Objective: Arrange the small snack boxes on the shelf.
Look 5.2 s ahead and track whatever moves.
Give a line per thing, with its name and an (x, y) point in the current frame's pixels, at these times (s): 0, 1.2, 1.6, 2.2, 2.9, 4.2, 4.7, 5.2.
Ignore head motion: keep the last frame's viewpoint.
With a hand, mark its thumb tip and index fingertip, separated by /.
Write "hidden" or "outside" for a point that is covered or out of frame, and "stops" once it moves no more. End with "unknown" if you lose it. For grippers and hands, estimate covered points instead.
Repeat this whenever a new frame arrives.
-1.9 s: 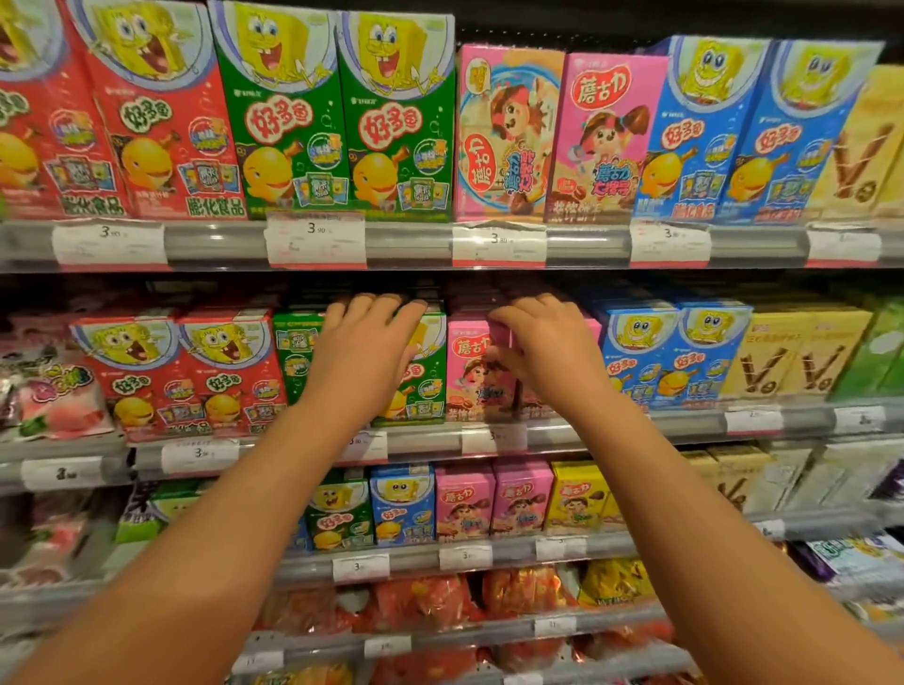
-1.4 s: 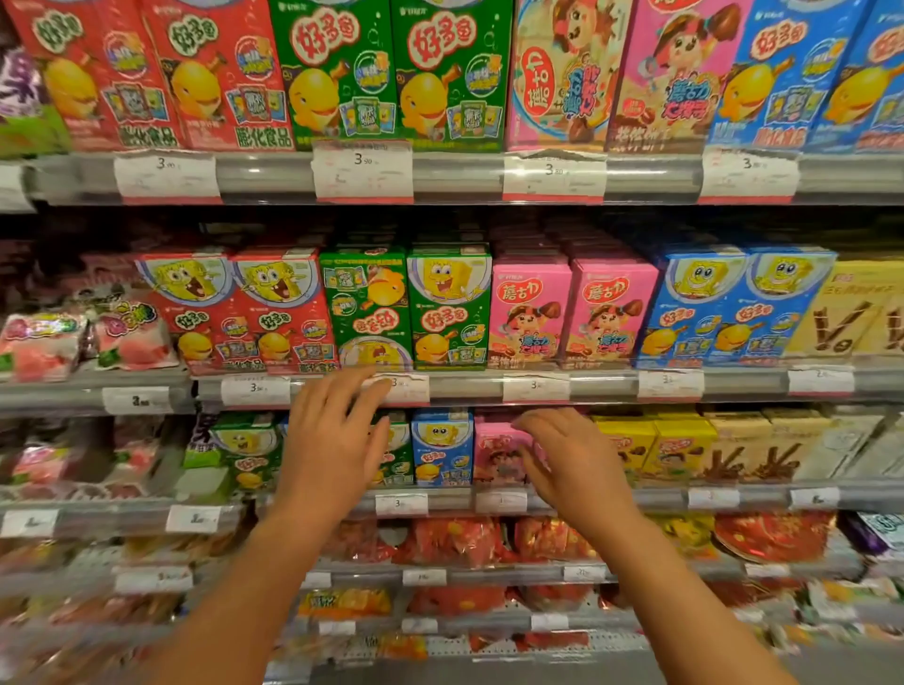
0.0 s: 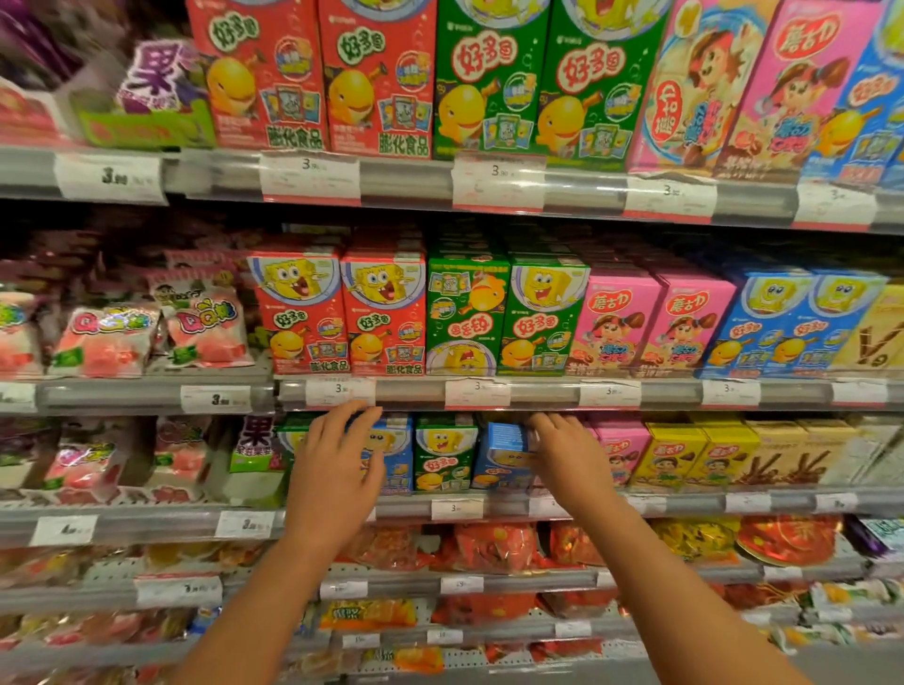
small green SpongeBob snack box: (294, 445) (287, 466) (204, 534) (214, 529) (291, 529) (492, 507) (507, 468) (512, 459)
small blue SpongeBob snack box: (504, 456) (424, 495) (297, 481) (305, 465) (314, 454) stops
left hand: (376, 451)/(373, 412) (253, 491)/(254, 445) (167, 560)/(149, 506) (176, 552)/(168, 501) (266, 531)/(265, 482) (353, 449)/(348, 404) (410, 453)/(415, 410) (434, 451)/(436, 422)
right hand: (529, 456)/(528, 422) (446, 505)/(445, 460) (323, 494)/(328, 450) (342, 469)/(329, 437) (314, 491)/(318, 456) (505, 501)/(508, 461) (527, 473)/(531, 438) (535, 460)/(541, 426)

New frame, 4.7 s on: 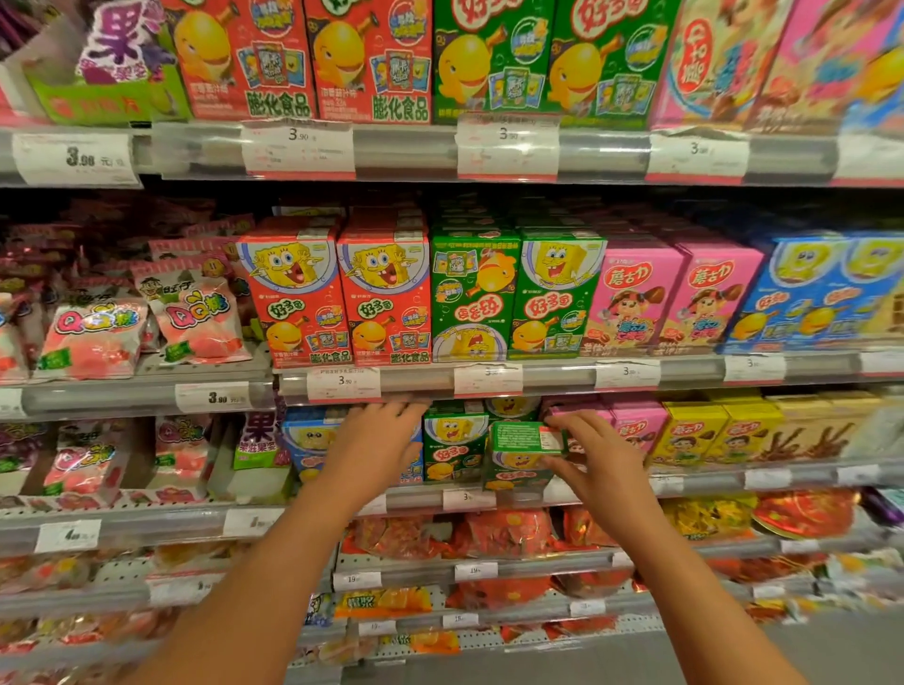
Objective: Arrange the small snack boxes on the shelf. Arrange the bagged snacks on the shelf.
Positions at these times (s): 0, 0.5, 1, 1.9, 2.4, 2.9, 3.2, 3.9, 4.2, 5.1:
red and gold candy bag: (391, 537) (391, 537) (391, 537) (391, 537) (396, 540) (403, 543) (385, 543) (510, 630) (698, 636) outside
left hand: (421, 444)/(424, 398) (445, 440)/(446, 410) (434, 464)/(448, 420) (406, 554)/(407, 535) (385, 544)/(354, 523) (390, 530)/(375, 517) (367, 546)/(359, 544) (500, 658)/(501, 649) (701, 650)/(706, 634) (740, 519)/(702, 522)
right hand: (544, 460)/(547, 423) (551, 446)/(556, 410) (541, 449)/(542, 412) (552, 450)/(538, 400) (544, 463)/(535, 395) (548, 469)/(536, 396) (558, 520)/(557, 449) (629, 677)/(625, 629) (773, 677)/(745, 612) outside

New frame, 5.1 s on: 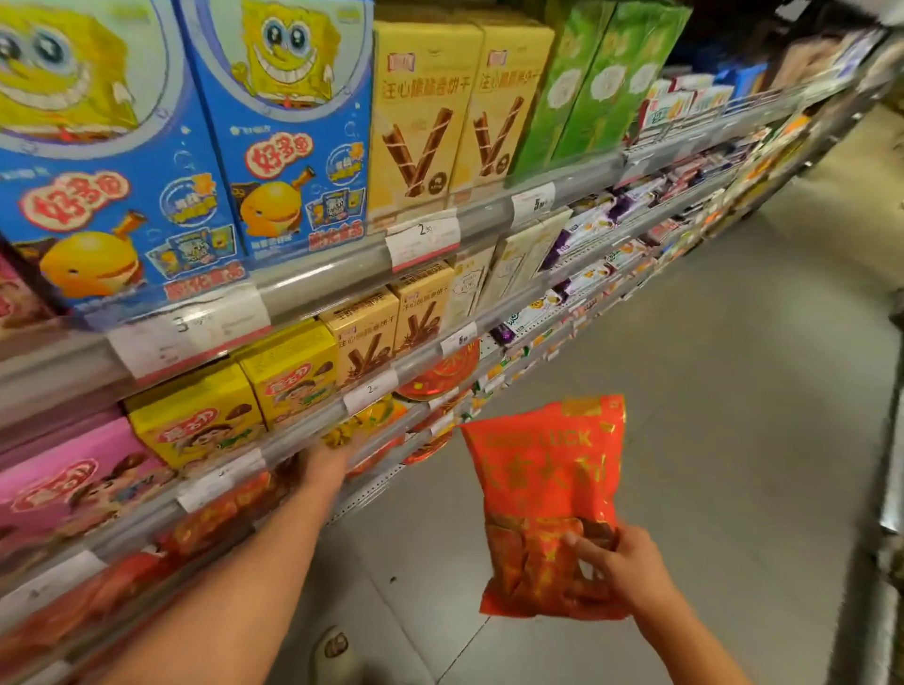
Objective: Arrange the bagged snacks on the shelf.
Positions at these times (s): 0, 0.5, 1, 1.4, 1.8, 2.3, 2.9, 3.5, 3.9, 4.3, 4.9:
red and gold candy bag: (548, 508) (568, 447) (529, 439) (420, 462) (343, 445) (326, 442) (336, 436) (340, 428) stops
yellow dried orange peel candy bag: (360, 422) (369, 421) (382, 486) (354, 574) (316, 601) (245, 623) (255, 594) (397, 501) (279, 628) outside outside
left hand: (365, 433)/(337, 443) (343, 424)/(319, 436) (393, 478)/(362, 485) (366, 579)/(354, 596) (342, 615)/(310, 609) (282, 646)/(243, 642) (285, 618)/(244, 611) (449, 526)/(392, 529) outside outside outside
right hand: (567, 546)/(582, 556) (588, 472)/(602, 483) (560, 445)/(558, 435) (457, 451)/(453, 445) (374, 404)/(372, 407) (357, 398)/(358, 396) (383, 410)/(379, 404) (478, 557)/(430, 435) (370, 676)/(343, 606) outside outside

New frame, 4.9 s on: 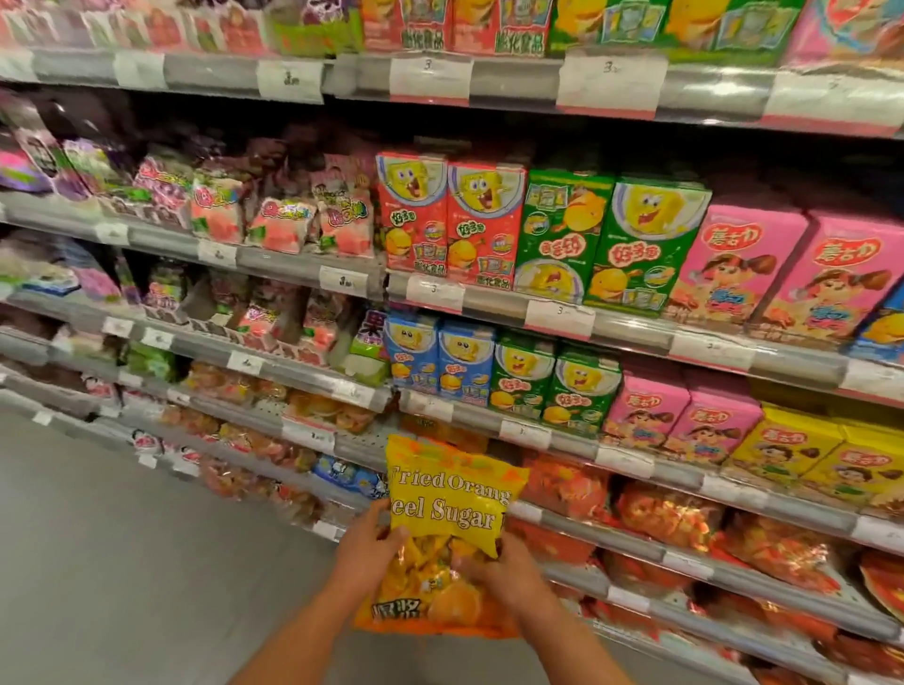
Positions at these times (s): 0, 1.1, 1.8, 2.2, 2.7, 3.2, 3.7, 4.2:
yellow dried orange peel candy bag: (445, 537) (449, 463) (379, 423) stops
left hand: (406, 535)/(399, 507) (429, 453)/(428, 440) (276, 409)/(290, 391) (173, 290)/(189, 265) (180, 269)/(188, 237) (179, 251)/(192, 233) (187, 246)/(191, 226) (101, 104)/(116, 60)
right hand: (449, 572)/(457, 543) (452, 455)/(457, 452) (365, 378)/(373, 344) (322, 337)/(324, 286) (293, 313)/(314, 272) (318, 191)/(341, 170) (330, 204)/(343, 187) (184, 8)/outside

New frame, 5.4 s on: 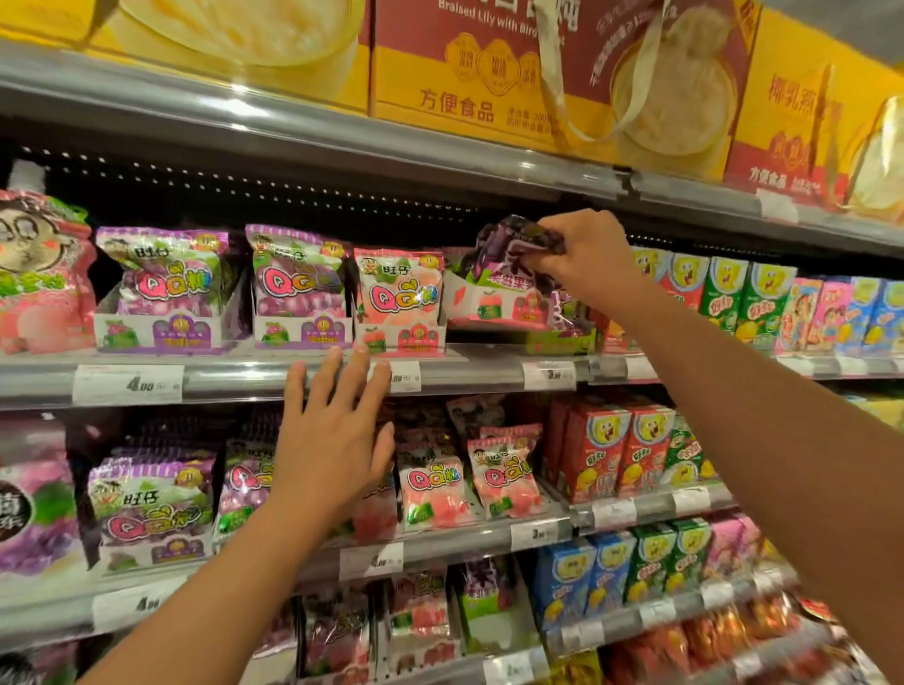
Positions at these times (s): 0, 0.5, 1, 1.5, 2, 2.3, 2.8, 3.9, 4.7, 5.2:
bunch of purple grape candy packets: (508, 254) (570, 256) (530, 265) (498, 281) (492, 270) (524, 243) (608, 321) (513, 578) (414, 542) (395, 542)
white and pink cardboard candy tray: (497, 305) (536, 318) (550, 322) (514, 328) (499, 333) (497, 339) (487, 339) stops
left hand: (387, 425)/(372, 371) (387, 421)/(373, 371) (538, 352)/(512, 276) (504, 341)/(486, 311) (477, 328)/(463, 319) (471, 322)/(459, 319) (466, 322)/(464, 314) (518, 612)/(485, 561) (427, 571)/(396, 538) (401, 569)/(367, 530)
right hand: (521, 258)/(537, 263) (593, 257)/(600, 260) (545, 255)/(549, 256) (516, 272)/(513, 262) (505, 260)/(508, 265) (541, 229)/(550, 243) (632, 319)/(642, 323) (508, 561)/(512, 530) (510, 447)/(516, 420) (527, 442)/(532, 438)

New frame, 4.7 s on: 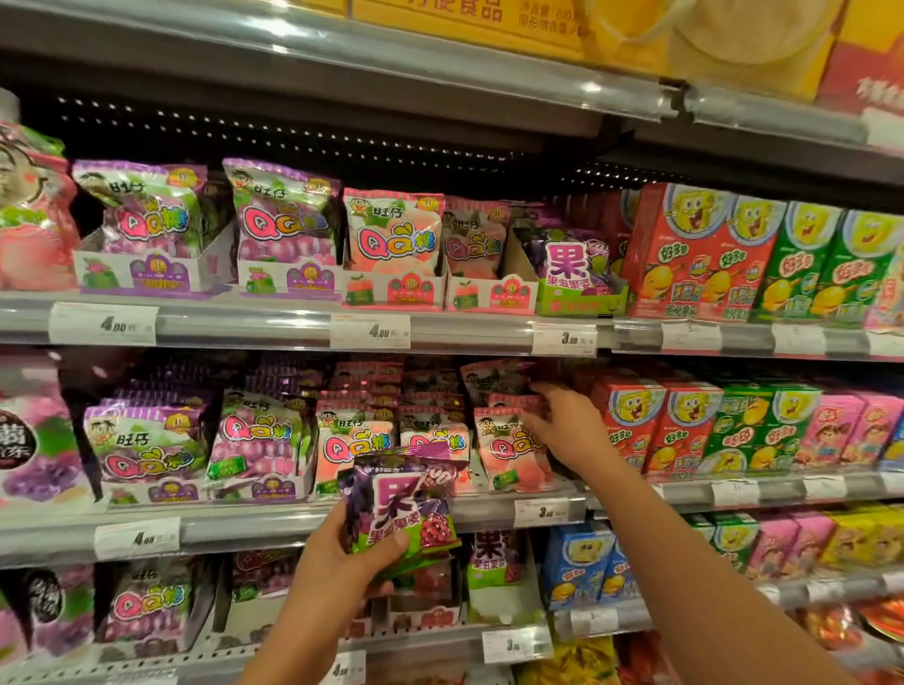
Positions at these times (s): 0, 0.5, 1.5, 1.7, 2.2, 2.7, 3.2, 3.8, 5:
bunch of purple grape candy packets: (400, 508) (379, 506) (364, 455) (358, 427) (358, 296) (358, 296) (361, 291) stops
bunch of pink QQ gummy packets: (511, 448) (524, 433) (497, 218) (497, 226) (485, 235) (472, 252) (482, 251) (482, 251) hidden
small bunch of pink QQ gummy packets: (497, 380) (497, 380) (497, 380) (497, 380) (497, 380) (497, 380) (497, 380) (495, 401) (483, 240)
left hand: (408, 540)/(383, 502) (380, 535)/(353, 491) (376, 486)/(352, 449) (365, 456)/(337, 426) (364, 328)/(334, 265) (363, 318)/(339, 291) (362, 318)/(338, 300) (362, 323)/(345, 305) (366, 320)/(343, 294)
right hand: (521, 417)/(531, 389) (539, 413)/(546, 410) (518, 189)/(530, 207) (510, 198)/(527, 208) (483, 208)/(490, 186) (474, 248)/(494, 195) (512, 373)/(511, 385) (513, 396)/(517, 396) (494, 251)/(521, 242)

